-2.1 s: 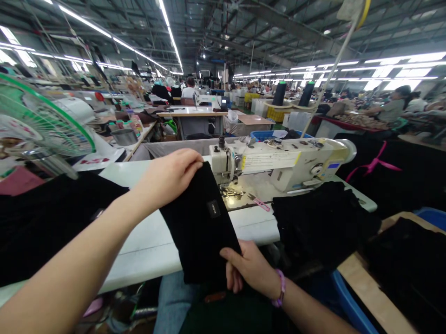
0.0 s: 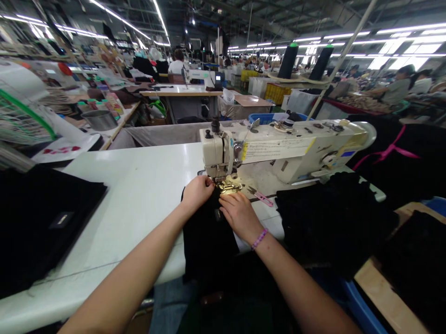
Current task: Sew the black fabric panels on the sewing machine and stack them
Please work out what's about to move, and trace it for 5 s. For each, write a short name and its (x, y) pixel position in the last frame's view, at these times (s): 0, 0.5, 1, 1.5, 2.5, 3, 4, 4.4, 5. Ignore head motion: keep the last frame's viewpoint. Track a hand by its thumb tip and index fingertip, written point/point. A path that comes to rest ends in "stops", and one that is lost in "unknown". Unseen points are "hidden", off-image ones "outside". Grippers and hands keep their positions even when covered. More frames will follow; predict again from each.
black fabric panel with label: (208, 237) (204, 233) (198, 231) (182, 230) (195, 233) (208, 234) (206, 224) (202, 207) (198, 194)
left hand: (212, 184)/(211, 189) (184, 263)/(188, 264) (181, 279)/(179, 288) (167, 280)/(167, 287) (172, 281)/(169, 322) (190, 283)/(188, 319) (228, 259)/(232, 254) (227, 232)/(230, 213) (221, 212)/(223, 198)
right hand: (221, 207)/(216, 201) (221, 267)/(206, 252) (197, 267)/(189, 272) (182, 273)/(168, 280) (217, 254)/(200, 248) (234, 250)/(234, 264) (240, 247)/(237, 252) (237, 253)/(231, 256) (232, 234)/(226, 235)

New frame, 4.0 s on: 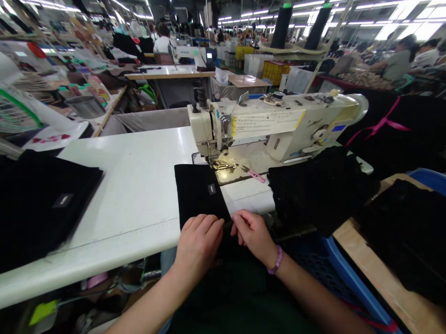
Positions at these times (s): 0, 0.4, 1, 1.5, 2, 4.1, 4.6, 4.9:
black fabric panel with label: (199, 199) (195, 185) (190, 178) (191, 177) (187, 165) hidden hidden hidden
black fabric panel with label: (322, 188) (322, 188) (322, 188) (322, 188) (322, 188) (322, 188) (322, 188) (315, 181)
left hand: (220, 227)/(224, 224) (219, 205)/(221, 189) (214, 190)/(216, 177) (213, 196)/(216, 193) (210, 178)/(212, 179) unknown
right hand: (231, 217)/(229, 222) (228, 221)/(223, 225) (224, 207)/(218, 208) (217, 190)/(213, 190) (211, 177)/(212, 178) (217, 199)/(216, 193) (296, 191)/(298, 187) (313, 182)/(310, 187)

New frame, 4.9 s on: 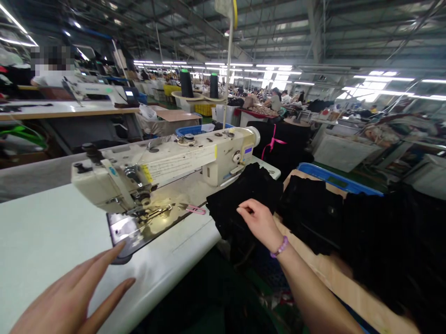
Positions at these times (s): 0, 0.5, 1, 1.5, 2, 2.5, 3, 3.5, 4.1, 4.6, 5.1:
black fabric panel with label: (244, 202) (196, 266) (115, 326) outside outside outside (116, 323) (111, 327) (118, 324) (128, 309) (124, 308)
right hand: (240, 206)/(240, 211) (223, 282)/(225, 279) (192, 257)/(185, 253) (115, 292)/(134, 272) (129, 288)/(134, 292) (132, 283)/(131, 293) (150, 273)/(165, 264) (152, 255)/(147, 242) (139, 278)/(138, 264) (152, 264)/(139, 263) (150, 263)/(138, 261)

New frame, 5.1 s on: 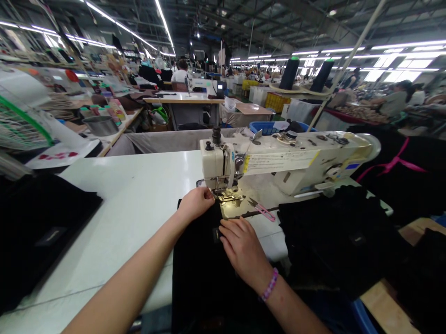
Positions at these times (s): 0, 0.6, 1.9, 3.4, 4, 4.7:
black fabric panel with label: (201, 260) (200, 258) (200, 251) (189, 250) (200, 248) (205, 248)
left hand: (212, 200)/(211, 204) (211, 196)/(210, 202) (169, 263)/(171, 259) (168, 323)/(174, 324) (174, 314)/(169, 330) (177, 305)/(168, 330)
right hand: (224, 237)/(216, 230) (223, 234)/(217, 228) (229, 270)/(215, 254) (178, 319)/(166, 318) (235, 269)/(224, 250) (234, 267)/(239, 280)

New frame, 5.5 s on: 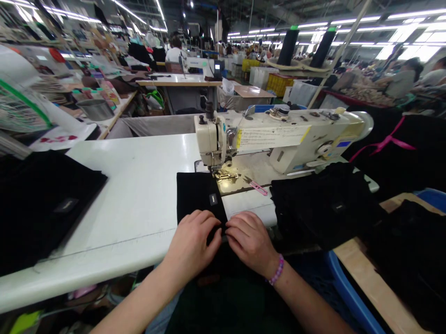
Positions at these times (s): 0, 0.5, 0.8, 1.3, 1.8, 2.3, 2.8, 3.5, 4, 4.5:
black fabric panel with label: (198, 199) (195, 184) (193, 176) (194, 167) (192, 155) (187, 156) (177, 173) (81, 206) (13, 205) (13, 205)
black fabric panel with label: (326, 204) (326, 204) (326, 204) (326, 204) (326, 204) (326, 204) (326, 204) (326, 204) (326, 204) (315, 193)
left hand: (219, 228)/(222, 224) (216, 210)/(220, 197) (214, 203)/(218, 195) (213, 198)/(216, 196) (211, 181)/(212, 184) (209, 179)/(212, 179) (206, 192)/(200, 180) (112, 172)/(102, 170) unknown
right hand: (229, 234)/(225, 237) (226, 227)/(220, 227) (223, 212)/(216, 212) (217, 196)/(214, 194) (214, 186)/(214, 185) (216, 204)/(215, 197) (216, 205)/(215, 200) unknown

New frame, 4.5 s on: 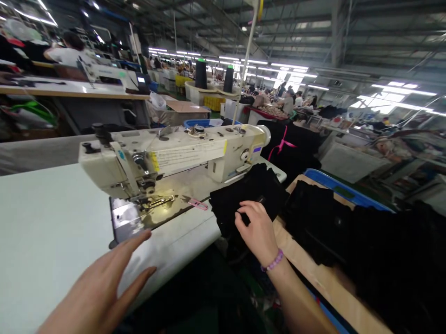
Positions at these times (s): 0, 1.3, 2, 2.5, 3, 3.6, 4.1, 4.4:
black fabric panel with label: (247, 198) (160, 271) (147, 291) (166, 314) (150, 323) (95, 317) (138, 300) (139, 296)
right hand: (238, 214)/(237, 214) outside (117, 274)/(131, 265) (123, 287)/(130, 287) (122, 296)/(130, 284) (141, 254)/(145, 250) (125, 260)/(114, 256) (127, 264)/(120, 248)

